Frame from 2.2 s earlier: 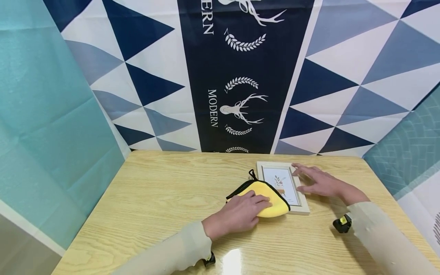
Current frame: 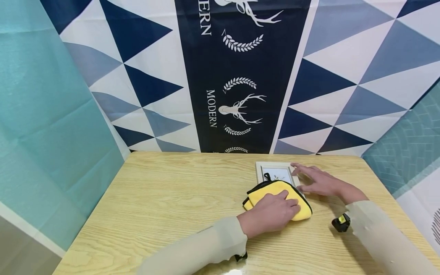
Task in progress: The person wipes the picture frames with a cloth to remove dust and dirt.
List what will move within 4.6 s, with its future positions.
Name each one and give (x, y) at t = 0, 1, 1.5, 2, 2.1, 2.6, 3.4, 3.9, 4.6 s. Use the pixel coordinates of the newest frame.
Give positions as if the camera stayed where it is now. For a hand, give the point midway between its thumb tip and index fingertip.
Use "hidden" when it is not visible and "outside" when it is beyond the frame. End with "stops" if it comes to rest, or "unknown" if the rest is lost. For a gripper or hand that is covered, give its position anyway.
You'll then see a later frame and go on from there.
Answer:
yellow cloth with black trim: (279, 200) (284, 200) (278, 201) (267, 201) (264, 201) (260, 201) (267, 200) (276, 201) (283, 201)
left hand: (299, 212) (306, 214) (300, 213) (286, 212) (282, 212) (278, 213) (288, 211) (299, 211) (309, 213)

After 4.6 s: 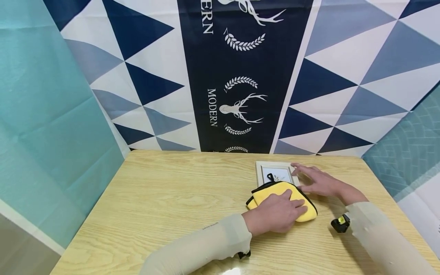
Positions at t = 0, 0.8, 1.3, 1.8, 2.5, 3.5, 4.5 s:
yellow cloth with black trim: (283, 201) (280, 202) (270, 201) (265, 201) (265, 209) (267, 215) (268, 214)
left hand: (308, 213) (303, 213) (292, 212) (286, 213) (286, 226) (281, 216) (281, 211)

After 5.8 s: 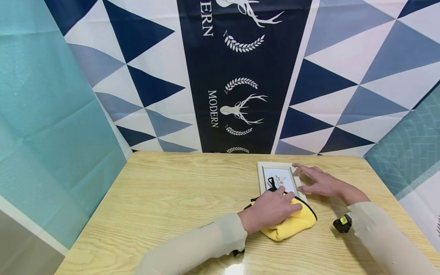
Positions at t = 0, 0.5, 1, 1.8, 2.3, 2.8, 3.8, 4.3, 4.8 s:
yellow cloth with black trim: (286, 216) (289, 217) (289, 217) (277, 217) (271, 217) (266, 217) (275, 216) (285, 217) (291, 218)
left hand: (301, 210) (305, 210) (303, 211) (291, 210) (285, 211) (280, 211) (289, 207) (299, 210) (305, 211)

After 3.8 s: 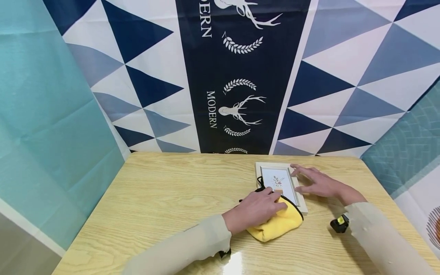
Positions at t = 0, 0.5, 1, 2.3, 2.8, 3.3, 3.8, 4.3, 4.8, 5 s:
yellow cloth with black trim: (273, 217) (282, 218) (289, 219) (272, 218) (271, 218) (272, 220) (280, 232) (284, 242) stops
left hand: (287, 208) (297, 210) (302, 211) (286, 211) (283, 209) (284, 212) (296, 229) (304, 242) stops

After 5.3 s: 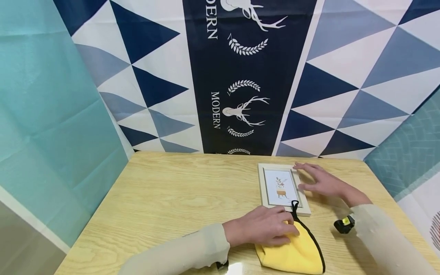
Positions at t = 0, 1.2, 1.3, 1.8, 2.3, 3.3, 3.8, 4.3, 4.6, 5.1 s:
yellow cloth with black trim: (287, 242) (287, 242) (287, 242) (287, 242) (287, 242) (284, 243) (283, 242) (293, 232) (302, 222) (312, 209)
left hand: (300, 237) (268, 203) (267, 201) (273, 199) stops
right hand: (303, 176) (296, 198) (295, 201) (287, 222) (282, 240) (284, 246) (287, 245) (300, 234) (311, 225) (322, 213)

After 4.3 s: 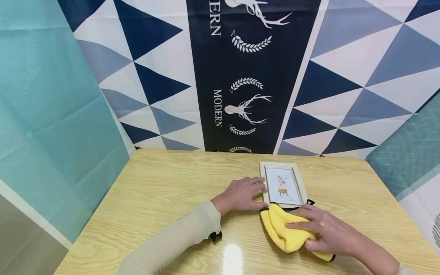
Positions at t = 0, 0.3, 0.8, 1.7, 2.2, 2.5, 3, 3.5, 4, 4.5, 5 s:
yellow cloth with black trim: (295, 231) (304, 221) (314, 208) (304, 199) (304, 198) (302, 195) (298, 181) (296, 173) (296, 174) (298, 182) (301, 192)
right hand: (302, 233) (313, 223) (324, 212) (311, 203) (310, 204) (308, 200) (303, 187) (301, 177) (302, 178) (303, 186) (304, 199)

